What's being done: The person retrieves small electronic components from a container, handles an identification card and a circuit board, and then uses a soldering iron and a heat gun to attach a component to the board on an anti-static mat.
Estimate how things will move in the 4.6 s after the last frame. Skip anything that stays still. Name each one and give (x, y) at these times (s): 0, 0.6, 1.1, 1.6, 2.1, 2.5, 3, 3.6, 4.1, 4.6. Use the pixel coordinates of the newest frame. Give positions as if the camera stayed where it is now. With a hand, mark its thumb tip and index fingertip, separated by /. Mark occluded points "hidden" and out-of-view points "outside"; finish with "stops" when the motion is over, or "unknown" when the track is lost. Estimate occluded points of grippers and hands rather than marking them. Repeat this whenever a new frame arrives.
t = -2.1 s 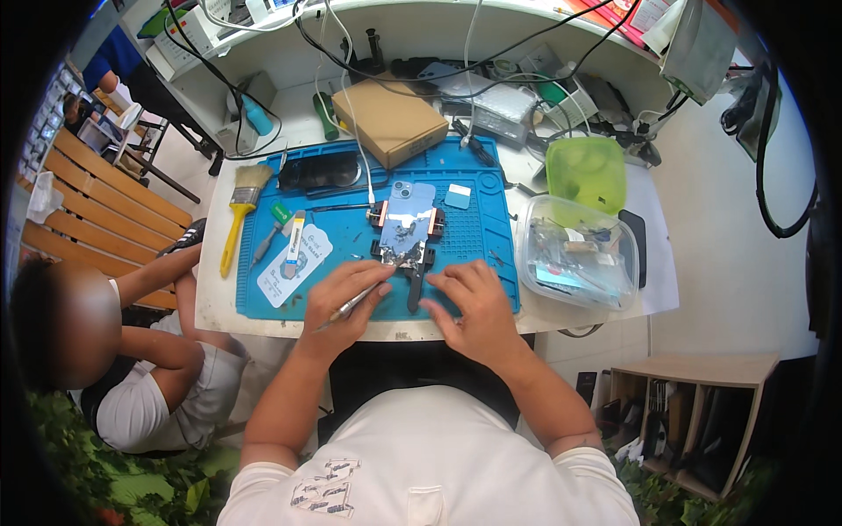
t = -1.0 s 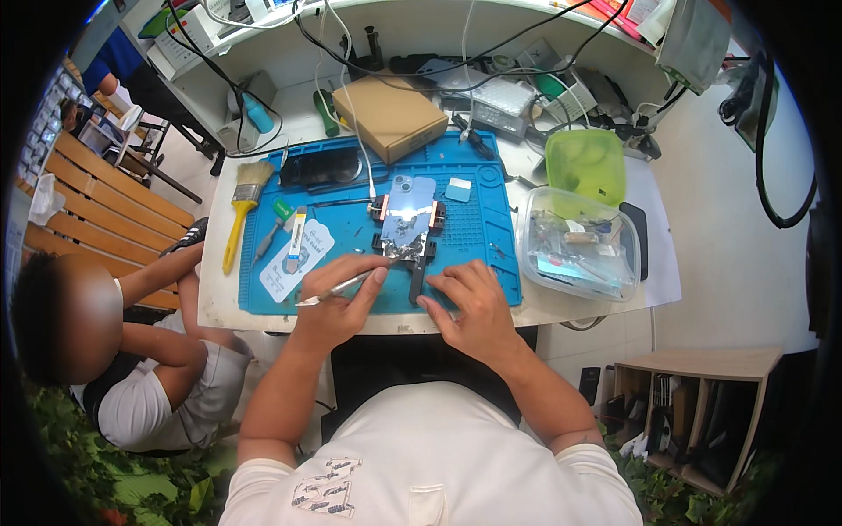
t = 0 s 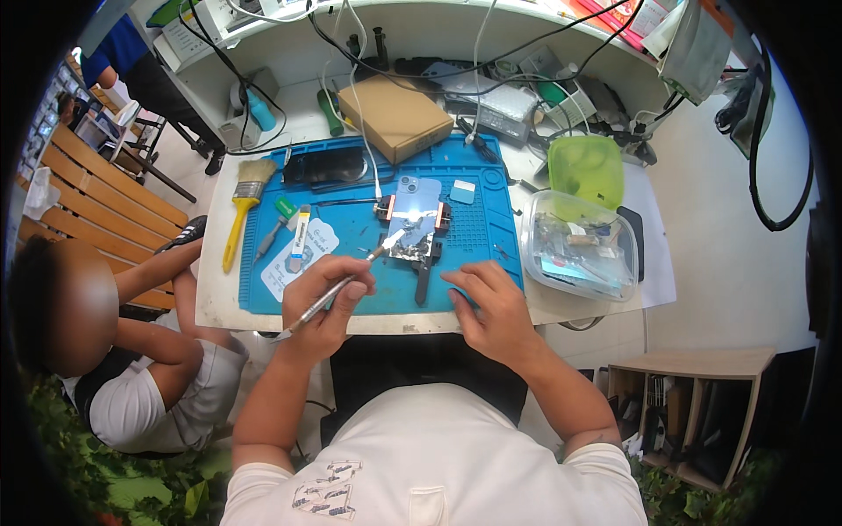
metal precision knife: (330, 295) (369, 318) (376, 313) (364, 317) (351, 308) (371, 318) (374, 320) (373, 308) stops
black hot air gun with hose: hidden hidden hidden hidden hidden hidden (770, 107) (684, 234) (432, 187) (432, 182)
left hand: (362, 282)/(365, 268) (384, 305)/(386, 285) (382, 304)/(388, 283) (372, 304)/(378, 283) (360, 306)/(362, 287) (380, 300)/(388, 281) (377, 310)/(383, 290) (379, 304)/(385, 280) stops
right hand: (454, 293)/(452, 280) (422, 312)/(425, 285) (410, 308)/(423, 265) (433, 299)/(434, 273) unknown

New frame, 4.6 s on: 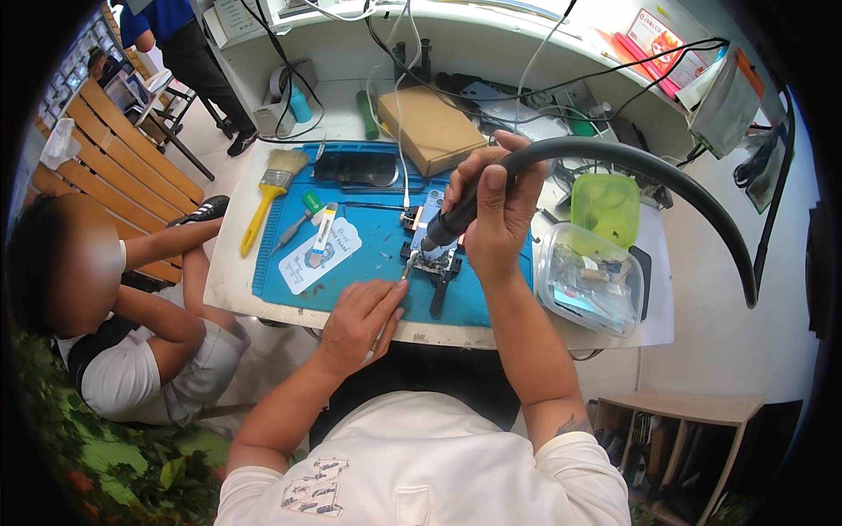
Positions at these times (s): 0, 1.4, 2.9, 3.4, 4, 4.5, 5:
metal precision knife: (391, 308) (380, 314) (384, 311) (376, 310) (362, 288) (387, 312) (378, 307)
left hand: (395, 311)/(403, 283) (387, 309)/(397, 285) (390, 304)/(403, 279) (385, 303)/(396, 280) (381, 286)/(391, 266) (392, 303)/(405, 278) (386, 300)/(396, 276)
right hand: (493, 171)/(500, 136) (505, 165)/(508, 130) stops

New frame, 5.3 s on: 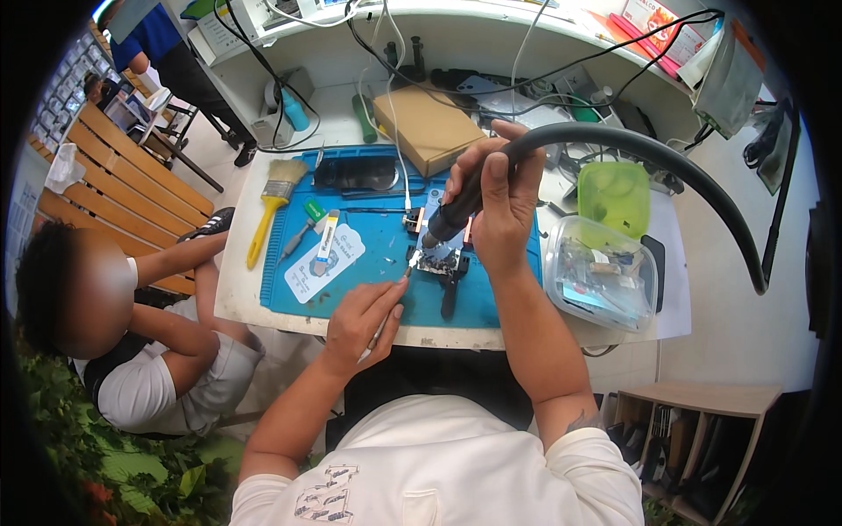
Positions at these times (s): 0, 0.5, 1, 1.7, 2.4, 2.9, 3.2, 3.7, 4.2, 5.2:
metal precision knife: (388, 313) (370, 294) (384, 312) (388, 315) (373, 303) (386, 310) (391, 309) (377, 305) (370, 292) (374, 300)
left hand: (393, 306)/(404, 281) (386, 290)/(394, 270) (394, 302)/(404, 279) (399, 300)/(408, 277) (391, 293)/(398, 271) (394, 304)/(406, 280) (395, 302)/(410, 278) (395, 296)/(403, 272) (393, 287)/(398, 264) (396, 288)/(403, 265)
right hand: (497, 160)/(496, 125) (504, 161)/(504, 124) (518, 156)/(517, 122) (498, 158)/(500, 123) (505, 160)/(506, 123) (502, 159)/(501, 124) (501, 161)/(502, 125) (504, 160)/(507, 125) stops

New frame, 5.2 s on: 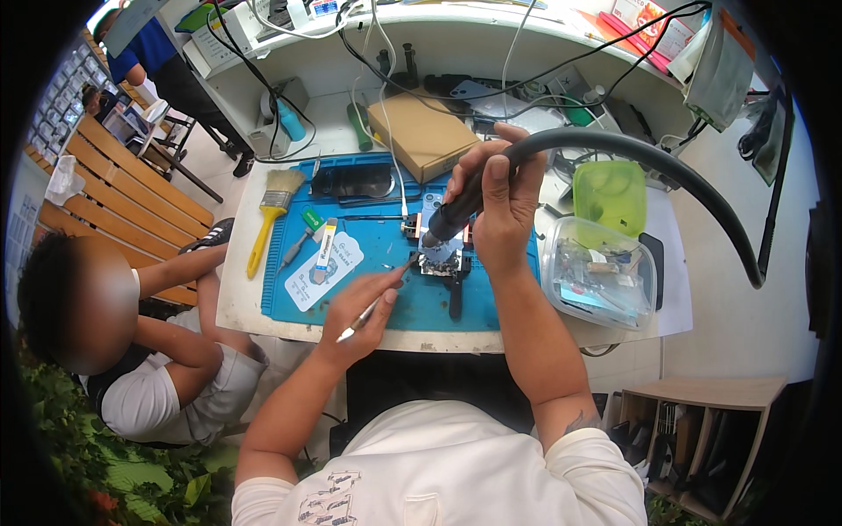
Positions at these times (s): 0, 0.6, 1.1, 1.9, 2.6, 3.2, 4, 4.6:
metal precision knife: (372, 306) (383, 316) (387, 303) (381, 311) (383, 317) (396, 311) stops
black hot air gun with hose: (470, 199) (473, 199) (476, 200) (479, 198) (488, 208) (473, 199) stops
left hand: (394, 294)/(400, 271) (398, 306)/(407, 282) (391, 304)/(408, 285) (396, 302)/(410, 284) (397, 306)/(408, 287) (400, 302)/(414, 284) stops
right hand: (497, 162)/(500, 126) (499, 163)/(501, 129) (505, 163)/(507, 128) (512, 161)/(513, 128) (535, 155)/(521, 126) (506, 163)/(507, 129) stops

